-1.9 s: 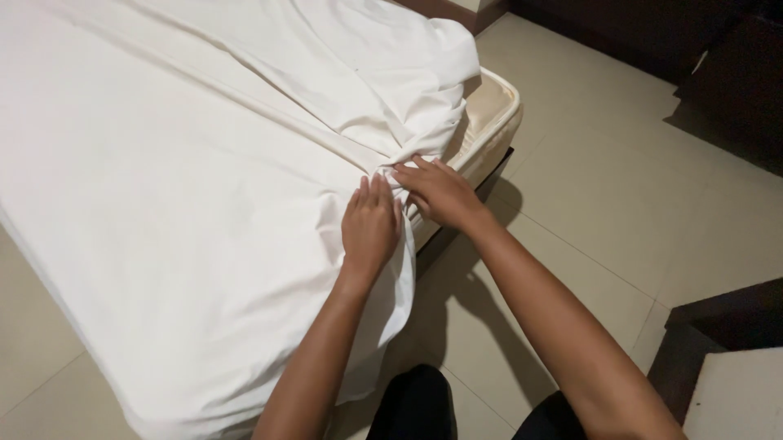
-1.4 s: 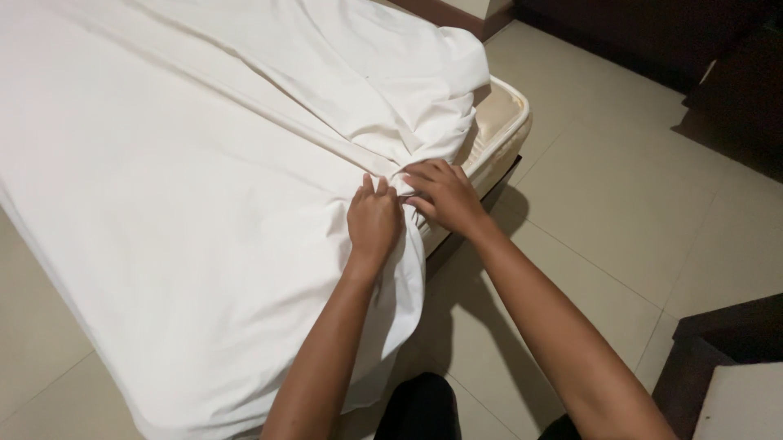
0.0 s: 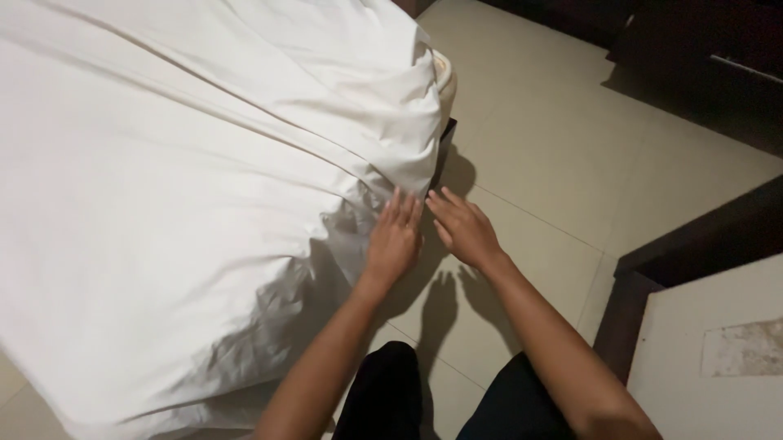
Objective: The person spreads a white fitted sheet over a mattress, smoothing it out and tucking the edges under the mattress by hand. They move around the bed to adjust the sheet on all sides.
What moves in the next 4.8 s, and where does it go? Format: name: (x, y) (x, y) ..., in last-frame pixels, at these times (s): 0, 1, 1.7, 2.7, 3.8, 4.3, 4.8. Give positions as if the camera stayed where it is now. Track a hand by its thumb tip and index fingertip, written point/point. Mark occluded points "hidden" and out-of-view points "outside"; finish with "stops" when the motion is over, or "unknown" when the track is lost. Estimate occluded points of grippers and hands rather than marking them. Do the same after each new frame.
white fitted sheet: (202, 183) (185, 63) (209, 12) outside (232, 90) (273, 110) (297, 92)
left hand: (416, 234)/(415, 199) (369, 85)/(348, 53) (373, 40)/(355, 10) (332, 28)/(305, 9) (350, 55)/(303, 68) (342, 65)/(318, 69) (389, 39)/(369, 47)
right hand: (438, 224)/(427, 201) (380, 107)/(360, 60) (385, 63)/(366, 16) (374, 62)/(342, 57) (353, 27)/(313, 22) (343, 53)/(324, 57) (379, 25)/(363, 31)

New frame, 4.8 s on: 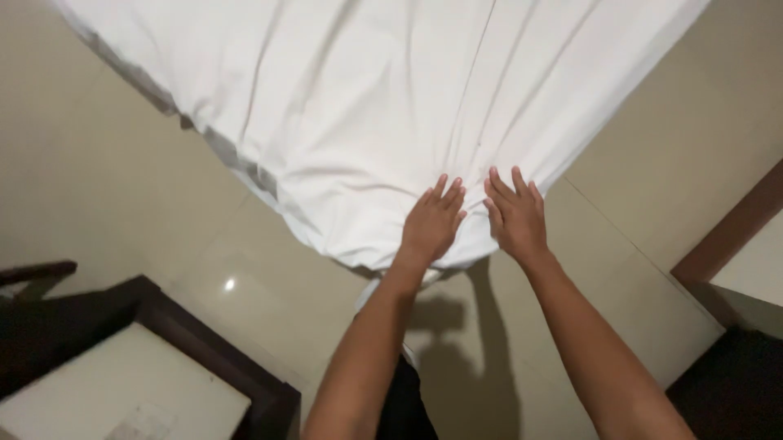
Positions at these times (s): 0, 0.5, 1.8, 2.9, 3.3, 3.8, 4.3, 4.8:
white fitted sheet: (391, 98) (396, 135) (412, 115) (419, 148) (415, 200) (411, 169) (412, 150) (412, 171)
left hand: (466, 211)/(465, 187) (407, 290)/(404, 260) (399, 169)/(396, 149) (418, 300)/(420, 282) (404, 355)/(413, 332) (431, 293)/(418, 258) (410, 239)/(397, 209) (422, 271)/(410, 241)
right hand: (488, 201)/(487, 181) (437, 284)/(438, 250) (422, 227)/(430, 182) (449, 284)/(433, 270) (440, 330)/(422, 315) (439, 241)/(431, 223) (425, 251)/(426, 219) (440, 275)/(426, 259)

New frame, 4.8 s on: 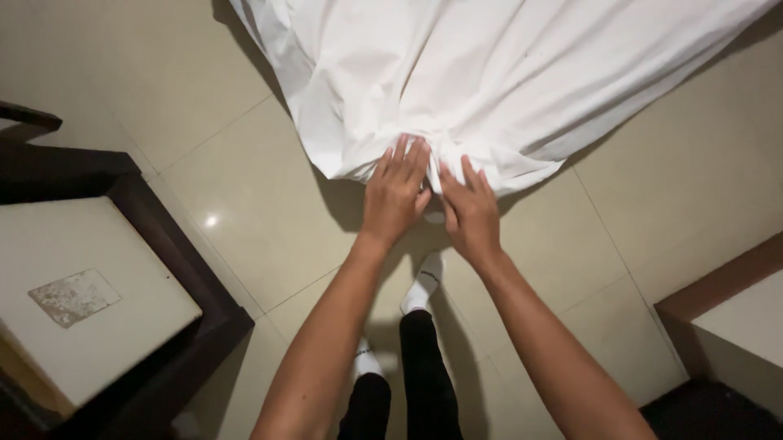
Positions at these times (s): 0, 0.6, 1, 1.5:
white fitted sheet: (453, 67) (436, 135) (402, 181) (384, 187)
left hand: (428, 189)/(427, 147) (387, 288)/(391, 280) (352, 329)/(362, 304) (310, 291)/(322, 268)
right hand: (447, 197)/(437, 173) (411, 294)/(424, 252) (384, 309)/(365, 284) (359, 309)/(346, 287)

